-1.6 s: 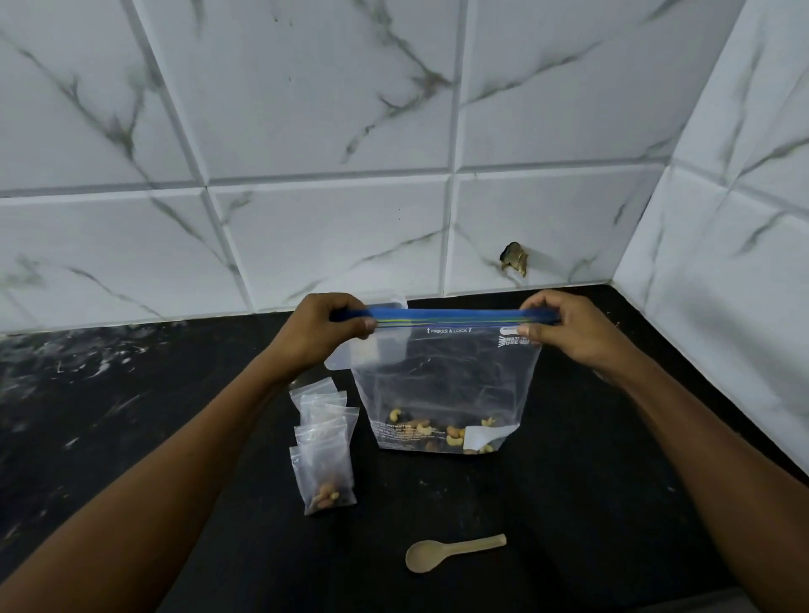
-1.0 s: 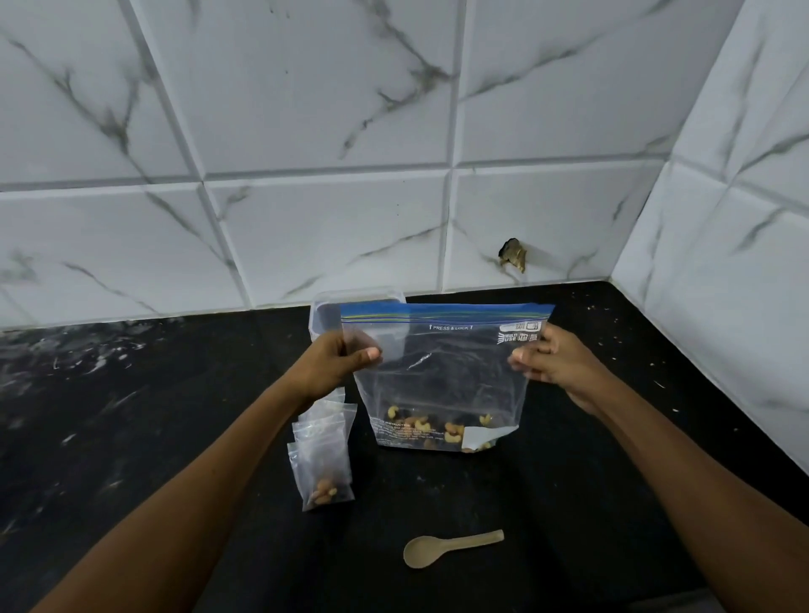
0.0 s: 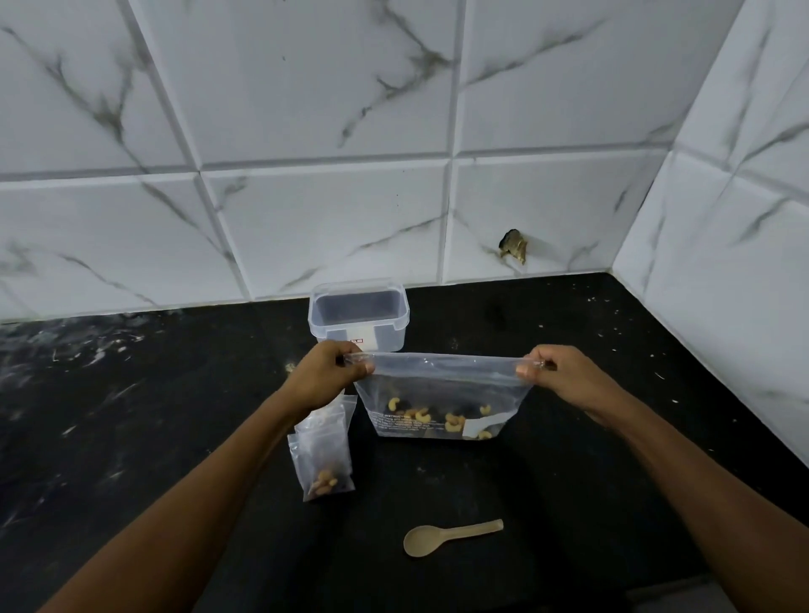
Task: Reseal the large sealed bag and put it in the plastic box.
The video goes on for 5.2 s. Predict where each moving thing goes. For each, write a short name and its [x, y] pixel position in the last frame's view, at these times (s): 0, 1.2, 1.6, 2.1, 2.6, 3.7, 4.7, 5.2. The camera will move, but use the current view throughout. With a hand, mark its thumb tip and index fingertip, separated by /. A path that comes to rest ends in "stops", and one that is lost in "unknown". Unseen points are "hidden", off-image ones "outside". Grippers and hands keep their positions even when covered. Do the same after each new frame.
large zip bag of nuts with blue seal: [441, 396] [447, 420] [446, 417] [408, 299] [349, 270] [363, 282] [362, 290] [360, 288]
left hand: [371, 363]/[365, 373] [387, 420]/[392, 385] [399, 415]/[396, 399] [355, 298]/[348, 294] [306, 273]/[300, 274] [336, 294]/[333, 275] [341, 292]/[331, 285] [341, 290]/[328, 283]
right hand: [517, 370]/[521, 378] [498, 426]/[496, 398] [493, 423]/[486, 404] [455, 294]/[443, 271] [398, 262]/[401, 259] [384, 291]/[386, 274] [388, 292]/[386, 281] [378, 278]/[381, 276]

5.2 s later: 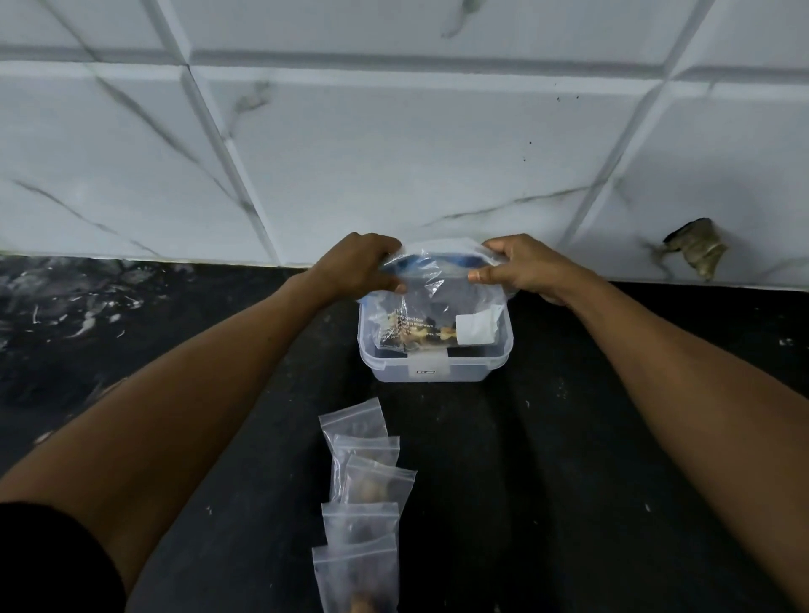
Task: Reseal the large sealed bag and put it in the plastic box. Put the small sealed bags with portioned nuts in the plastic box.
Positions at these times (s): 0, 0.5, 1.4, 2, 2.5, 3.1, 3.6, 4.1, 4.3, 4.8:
small zip bag of nuts: [356, 581] [356, 581] [356, 581] [356, 581] [356, 581] [360, 573] [412, 534] [488, 302] [474, 322] [470, 333]
left hand: [406, 286]/[388, 269] [383, 260]/[385, 274] [391, 315]/[389, 274] [387, 307]/[378, 281] [281, 454]/[289, 449] outside [359, 546]/[379, 530] [438, 290]/[457, 283] [443, 323]/[463, 321] [450, 336]/[462, 341]
right hand: [468, 280]/[471, 271] [480, 275]/[478, 282] [461, 315]/[479, 277] [467, 317]/[476, 281] [477, 427]/[479, 415] outside/[390, 606] [383, 606]/[386, 576] [500, 296]/[487, 309] [486, 323]/[488, 336] [484, 328]/[487, 322]

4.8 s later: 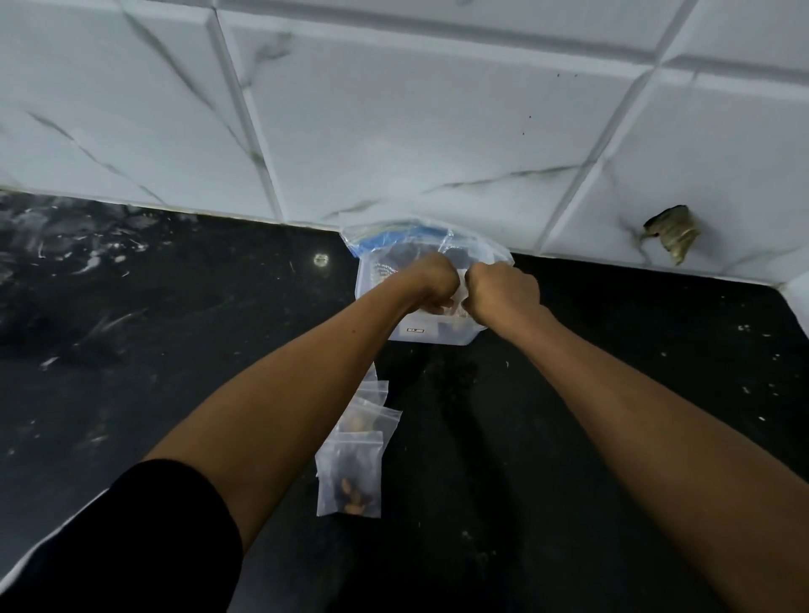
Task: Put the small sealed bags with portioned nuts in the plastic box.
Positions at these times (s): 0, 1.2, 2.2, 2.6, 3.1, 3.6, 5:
small zip bag of nuts: [350, 474] [359, 471] [448, 290] [439, 299] [452, 302] stops
small zip bag of nuts: [368, 421] [368, 421] [368, 421] [368, 421] [362, 451] [355, 467] [431, 298]
left hand: [442, 295]/[453, 299] [319, 496]/[350, 494] [428, 285]/[442, 297] [421, 289]/[434, 296] [334, 423]/[341, 420] [330, 460]/[338, 459] [415, 299]/[420, 306]
right hand: [473, 289]/[477, 285] [359, 504]/[359, 473] [448, 278]/[459, 289] [444, 294]/[453, 295] [379, 425]/[391, 412] [373, 464]/[372, 453] [430, 295]/[443, 284]

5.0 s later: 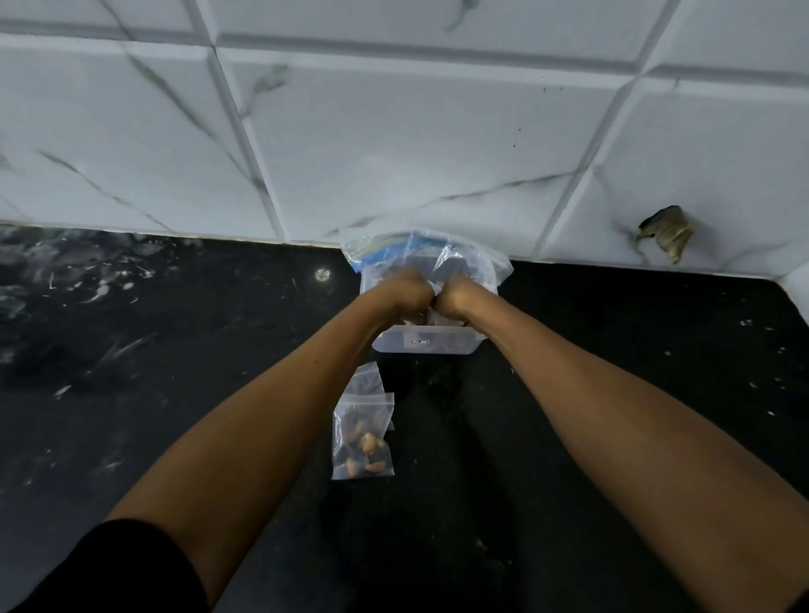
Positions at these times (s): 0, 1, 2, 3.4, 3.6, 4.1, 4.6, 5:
small zip bag of nuts: [363, 436] [367, 444] [417, 285] [418, 301] stops
small zip bag of nuts: [364, 380] [364, 380] [364, 380] [359, 419] [343, 443] [388, 274] [392, 293] [392, 300]
left hand: [418, 311]/[422, 318] [339, 464]/[354, 455] [399, 276]/[408, 286] [339, 436]/[348, 438] [330, 445]/[350, 450] [360, 269]/[373, 289] [388, 273]/[397, 280] [398, 268]/[400, 286]
right hand: [432, 306]/[445, 295] [371, 455]/[378, 430] [431, 291]/[410, 284] [352, 435]/[373, 404] [339, 449]/[347, 441] [408, 271]/[390, 276] [403, 303]/[397, 298] [400, 300]/[399, 303]

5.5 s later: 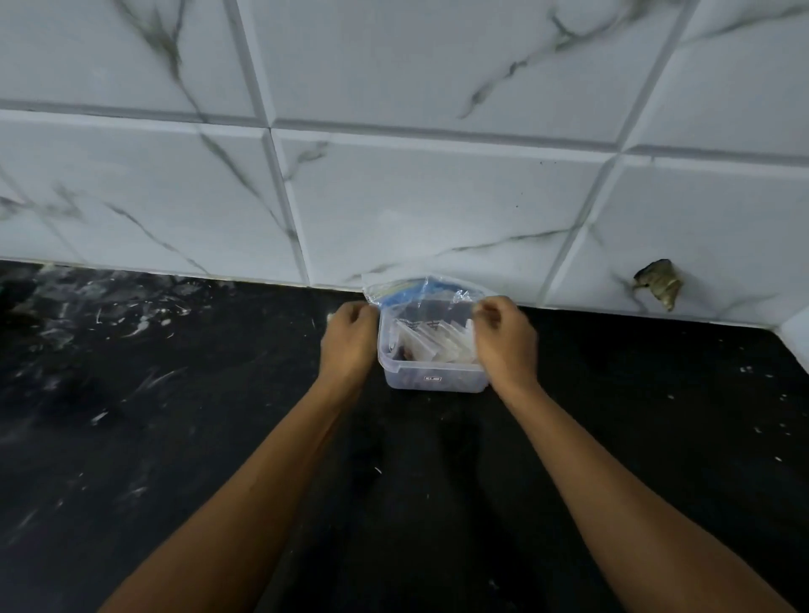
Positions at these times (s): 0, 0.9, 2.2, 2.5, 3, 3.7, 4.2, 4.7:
beige spoon: hidden hidden outside outside outside [459, 403] [449, 393] [449, 393]
left hand: [370, 307]/[380, 309] [366, 315]/[400, 326] [442, 553]/[460, 583] outside [446, 603]/outside [383, 374]/[406, 393] [389, 358]/[413, 380] [388, 362]/[412, 386]
right hand: [481, 307]/[477, 306] [532, 343]/[496, 343] outside outside outside [500, 407]/[491, 411] [490, 397]/[481, 400] [493, 398]/[481, 392]

